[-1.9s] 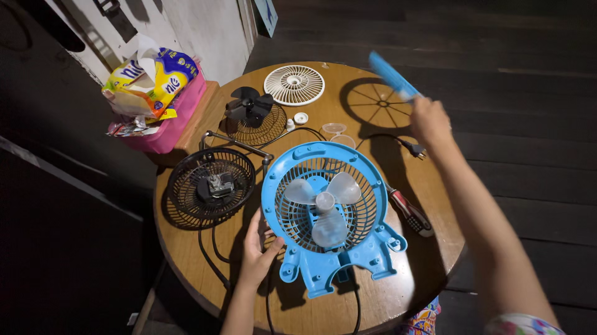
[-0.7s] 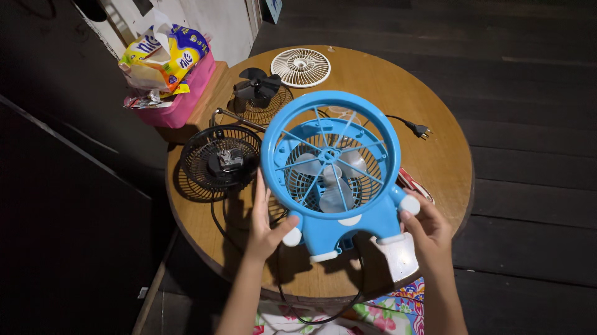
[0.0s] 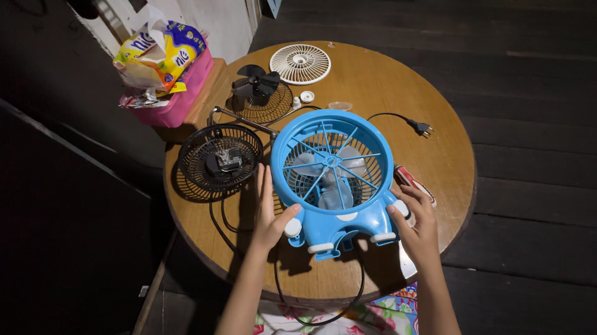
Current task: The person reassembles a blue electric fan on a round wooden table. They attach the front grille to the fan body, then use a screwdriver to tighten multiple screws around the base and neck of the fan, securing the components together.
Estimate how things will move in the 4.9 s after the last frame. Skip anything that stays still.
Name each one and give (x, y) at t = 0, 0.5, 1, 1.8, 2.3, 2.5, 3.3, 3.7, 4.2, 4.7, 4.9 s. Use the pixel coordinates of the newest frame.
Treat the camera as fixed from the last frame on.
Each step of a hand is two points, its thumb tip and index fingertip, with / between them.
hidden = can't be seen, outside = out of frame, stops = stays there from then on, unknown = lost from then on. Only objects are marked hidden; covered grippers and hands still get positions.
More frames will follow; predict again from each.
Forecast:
blue front fan grille: (334, 175) (334, 175) (330, 174) (331, 175) (332, 176) (333, 176) (333, 176) (340, 175) (355, 145) (329, 158) (310, 167)
blue fan body with rear cage: (332, 183) (332, 183) (332, 183) (330, 182) (331, 181) (331, 181) (332, 181) (340, 176) (372, 151) (358, 155) (341, 162)
left hand: (297, 206)/(266, 165) (296, 206)/(266, 167) (295, 209)/(267, 171) (298, 211)/(267, 173) (300, 212)/(269, 172) (301, 210)/(269, 171) (298, 193)/(281, 158) (302, 195)/(294, 166) (325, 183)/(298, 153) (335, 176)/(306, 145) (311, 168)/(286, 147)
right hand: (389, 208)/(394, 191) (389, 209)/(393, 190) (387, 208)/(390, 191) (389, 203)/(391, 184) (391, 204)/(391, 187) (392, 204)/(394, 188) (398, 199)/(380, 201) (408, 202)/(395, 199) (405, 183)/(411, 175) (360, 224)/(372, 194) (344, 236)/(355, 200)

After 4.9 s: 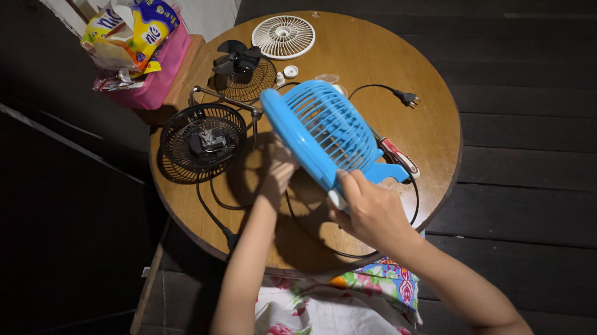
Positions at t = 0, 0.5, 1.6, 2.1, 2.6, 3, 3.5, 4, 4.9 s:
blue front fan grille: (297, 144) (264, 205) hidden hidden hidden hidden hidden hidden hidden
blue fan body with rear cage: (328, 138) (300, 169) (304, 171) (303, 170) (309, 154) (312, 152) (313, 153) (313, 154) (308, 160)
left hand: (299, 145)/(273, 125) (237, 171)/(202, 142) (236, 179)/(254, 170) (235, 181)/(256, 168) (242, 155)/(264, 148) (248, 148)/(260, 142) (257, 148)/(255, 136) (253, 146)/(257, 138) (256, 142)/(253, 128)
right hand: (331, 211)/(340, 174) (310, 248)/(305, 223) (368, 167)/(368, 152) (349, 182)/(348, 163) (353, 167)/(353, 149) (353, 171)/(356, 151) (353, 175)/(355, 152) (361, 169)/(359, 155) (366, 183)/(368, 165)

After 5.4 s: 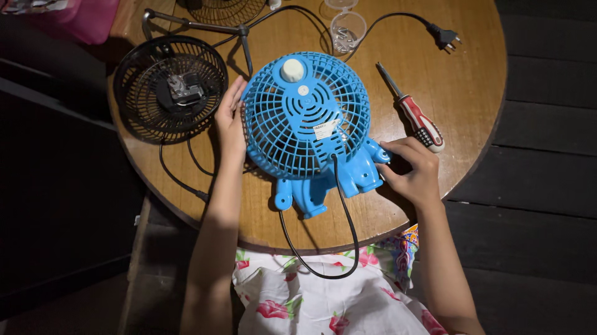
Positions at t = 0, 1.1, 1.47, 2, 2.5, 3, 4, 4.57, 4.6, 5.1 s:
blue fan body with rear cage: (308, 128) (309, 135) (308, 142) (312, 143) stops
flag-patterned screwdriver: (414, 114) (414, 114) (414, 114) (414, 114) (414, 114) (414, 114) (443, 132) (452, 224) (451, 224) (439, 217)
small metal screw: hidden hidden hidden hidden hidden hidden (304, 190) (307, 202) stops
left hand: (243, 95)/(239, 77) (249, 97)/(253, 81) (248, 96)/(253, 83) (248, 93)/(255, 84) (248, 96)/(255, 86) (315, 155)/(311, 130) (303, 195)/(293, 184) (305, 206)/(296, 197) stops
right hand: (379, 165)/(384, 145) (357, 199)/(350, 178) (379, 179)/(371, 169) (349, 34)/(359, 18) (348, 38)/(355, 32) (377, 143)/(378, 141) (456, 150)/(471, 135) (522, 261)/(503, 227) (519, 259)/(499, 224) (502, 251)/(484, 219)

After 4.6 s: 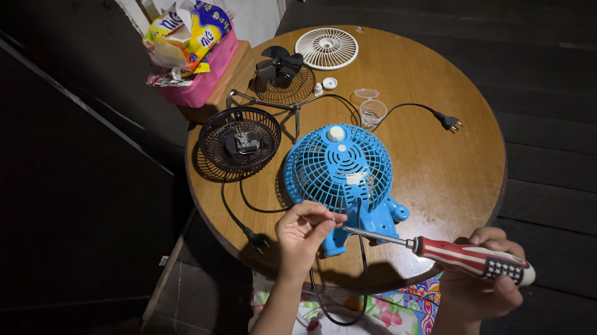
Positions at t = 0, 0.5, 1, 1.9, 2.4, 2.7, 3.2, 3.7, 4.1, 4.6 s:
flag-patterned screwdriver: (452, 254) (442, 249) (442, 249) (431, 231) (494, 240) (484, 236) (441, 201) (433, 207) (416, 188) (410, 187)
small metal screw: (334, 219) (334, 222) (337, 224) (339, 226) (391, 228) (389, 226) (382, 204) (381, 208) hidden hidden
left hand: (333, 222)/(326, 213) (334, 225)/(328, 213) (334, 226)/(329, 214) (336, 229)/(325, 219) (337, 226)/(326, 204) (338, 227)/(331, 208) (337, 238)/(333, 221) stops
right hand: (506, 278)/(489, 250) (494, 274)/(477, 248) (493, 271)/(475, 246) (480, 239)/(457, 224) (553, 258)/(558, 231) (521, 251)/(548, 234) (453, 216)/(488, 197) (439, 237)/(454, 198) (419, 219)/(440, 185) (410, 211)/(433, 187)

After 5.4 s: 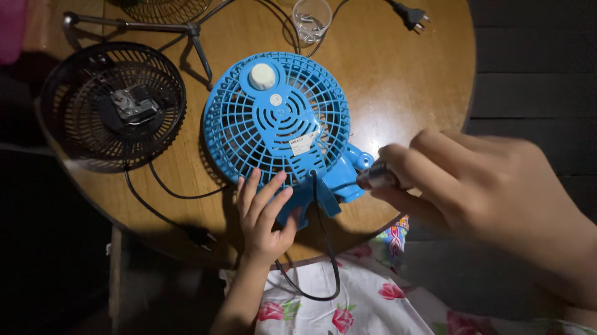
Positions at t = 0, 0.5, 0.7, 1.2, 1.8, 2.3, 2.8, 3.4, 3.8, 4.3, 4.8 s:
blue fan body with rear cage: (282, 132) (281, 157) (280, 162) (282, 166) (283, 170) (286, 172) (286, 174) (283, 171) (287, 169) (289, 170) (289, 165)
flag-patterned screwdriver: (381, 177) (374, 186) (394, 204) (387, 197) (394, 229) (389, 221) (390, 220) (377, 207) (384, 218) stops
left hand: (296, 206)/(289, 189) (370, 219)/(334, 137) (382, 197)/(351, 98) (387, 205)/(367, 101) (386, 220)/(365, 117) (386, 223)/(369, 119) (394, 228)/(374, 125) (393, 219)/(381, 127) (390, 227)/(380, 125) (393, 230)/(381, 127) (391, 224)/(379, 124)
right hand: (384, 191)/(394, 164) (357, 192)/(414, 185) (378, 228)/(391, 184) (378, 222)/(393, 182) (399, 249)/(380, 211) (405, 240)/(386, 218) (405, 238)/(380, 206) (391, 225)/(381, 186) (401, 232)/(380, 201) (404, 233)/(388, 201) (403, 232)/(390, 198)

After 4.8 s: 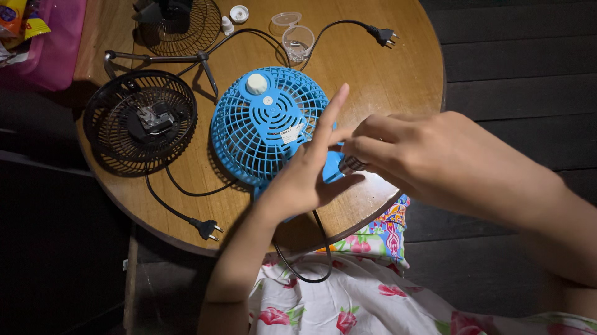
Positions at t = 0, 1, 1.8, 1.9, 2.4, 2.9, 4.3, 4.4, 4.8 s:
blue fan body with rear cage: (271, 131) (269, 131) (270, 132) (271, 130) (271, 132) (280, 146) stops
flag-patterned screwdriver: (352, 164) (356, 157) (364, 153) (365, 150) (381, 139) (443, 103) (412, 113) (417, 110) (420, 100)
left hand: (364, 182)/(336, 90) (354, 181)/(342, 93) (339, 178)/(336, 98) (341, 176)/(336, 98) (340, 179)/(331, 100) (311, 125)/(306, 66) (303, 17)/outside (321, 18)/outside (376, 65)/(370, 37)
right hand: (367, 177)/(351, 147) (367, 178)/(345, 142) (333, 165)/(368, 127) (330, 162)/(368, 123) (347, 156)/(370, 115) (489, 90)/(468, 96) (447, 107)/(427, 101) (448, 108)/(426, 100) (451, 110)/(439, 96)

